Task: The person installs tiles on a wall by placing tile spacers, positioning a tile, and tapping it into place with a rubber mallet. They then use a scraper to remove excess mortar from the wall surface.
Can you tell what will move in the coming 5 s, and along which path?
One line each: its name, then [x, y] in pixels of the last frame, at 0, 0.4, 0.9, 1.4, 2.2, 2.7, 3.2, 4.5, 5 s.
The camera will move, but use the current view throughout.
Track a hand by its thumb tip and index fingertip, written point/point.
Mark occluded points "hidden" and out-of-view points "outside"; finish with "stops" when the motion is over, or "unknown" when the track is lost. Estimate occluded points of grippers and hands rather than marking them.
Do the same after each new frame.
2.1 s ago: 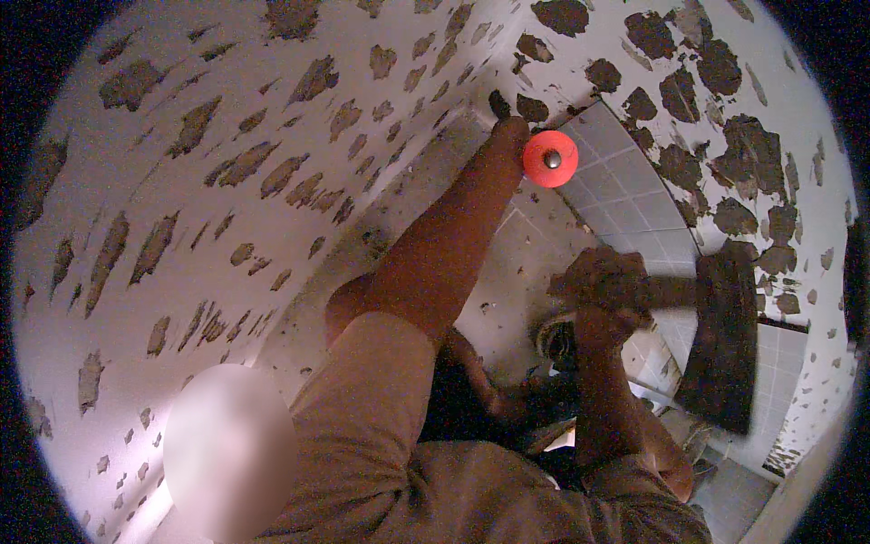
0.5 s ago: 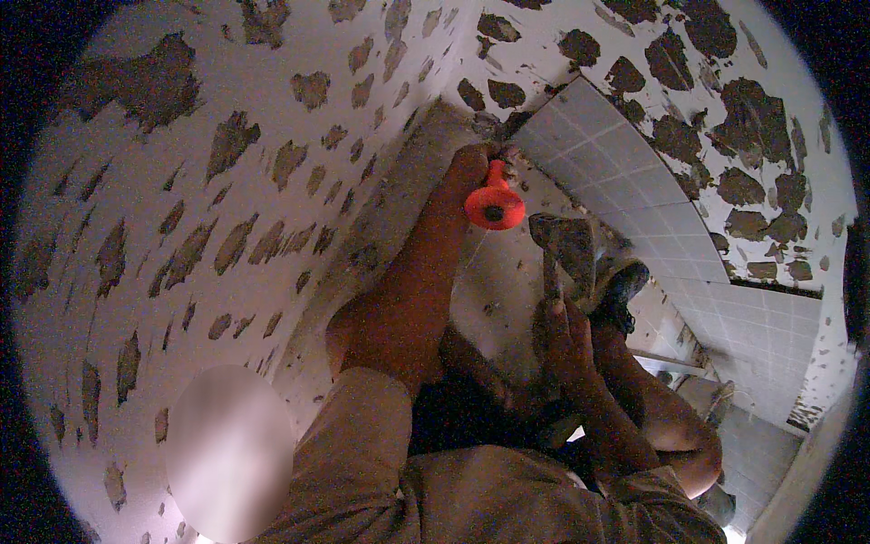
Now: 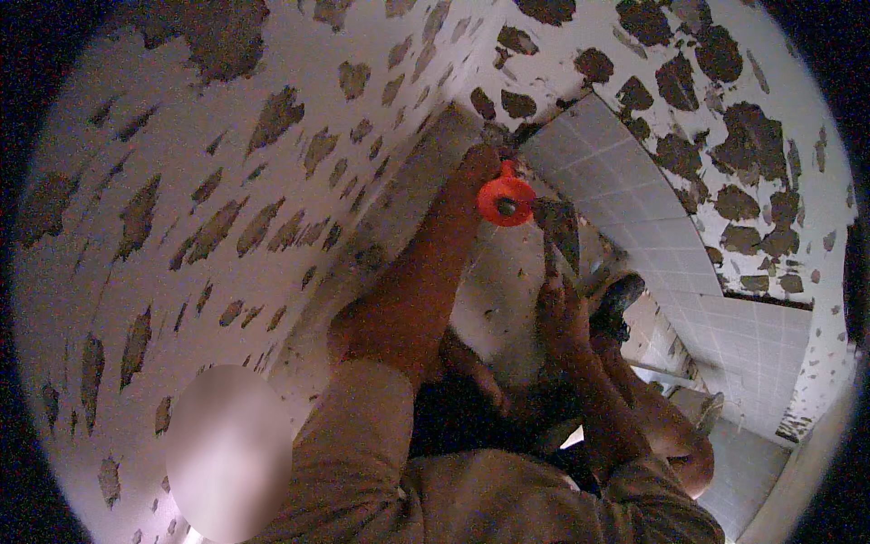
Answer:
chisel with orange hand guard: [506, 192] [524, 173] [534, 162] [549, 148] [480, 201] hidden hidden hidden hidden
hatchet with wooden handle: [555, 249] [542, 234] [702, 275] [580, 190] [540, 282] [528, 283] [503, 258] [444, 281] [466, 233]
left hand: [518, 147]/[523, 158] [533, 143]/[537, 155] [542, 128]/[546, 141] [569, 110]/[573, 124] [483, 149]/[489, 160] unknown
right hand: [554, 293]/[555, 273] [553, 277]/[556, 257] [605, 290]/[602, 257] [560, 270]/[574, 245] [529, 344]/[536, 321] [521, 335]/[525, 328] [524, 306]/[540, 288] [502, 288]/[520, 260] [520, 280]/[540, 259]

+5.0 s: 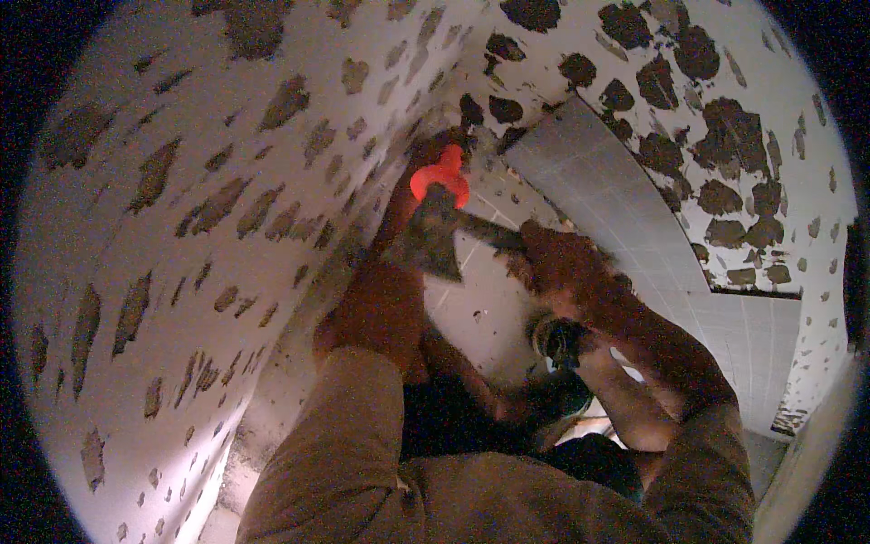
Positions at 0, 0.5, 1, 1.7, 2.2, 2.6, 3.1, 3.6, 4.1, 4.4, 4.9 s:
hatchet with wooden handle: [455, 233] [468, 311] [469, 227] [491, 280] [502, 198] [521, 271] [477, 235] [460, 312] [484, 236] [496, 229] [553, 249]
right hand: [509, 277]/[528, 257] [501, 298]/[512, 265] [504, 269]/[526, 247] [508, 270]/[524, 258] [529, 243]/[534, 231] [537, 316]/[546, 282] [513, 279]/[534, 259] [508, 296]/[527, 276] [514, 271]/[535, 264] [522, 261]/[541, 255] [535, 275]/[546, 254]

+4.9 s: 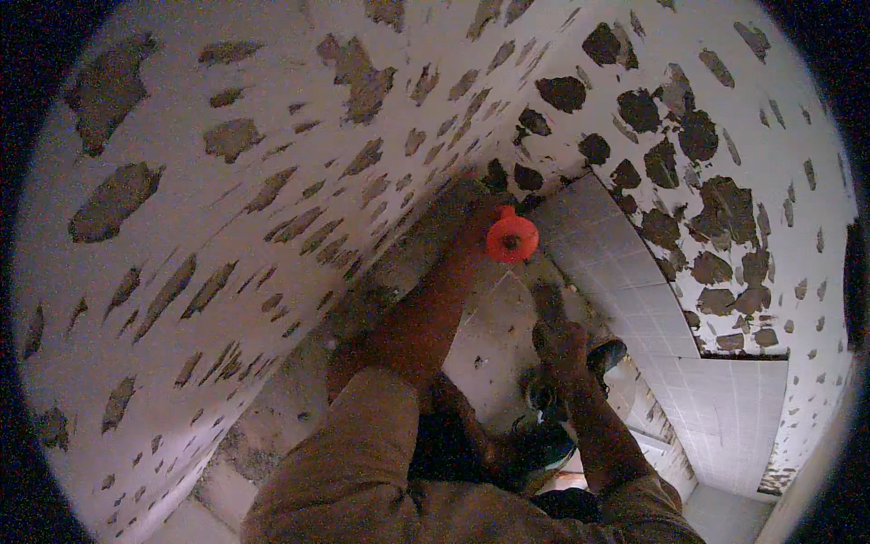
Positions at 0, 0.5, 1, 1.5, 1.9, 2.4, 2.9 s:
hatchet with wooden handle: [549, 310] [517, 284] [623, 317] [560, 239] [558, 278] [539, 313] [541, 311]
right hand: [531, 332]/[543, 314] [530, 315]/[537, 303] [538, 321]/[543, 311] [549, 304]/[553, 300] [534, 329]/[535, 334] [543, 347]/[521, 368] [528, 357]/[527, 339]

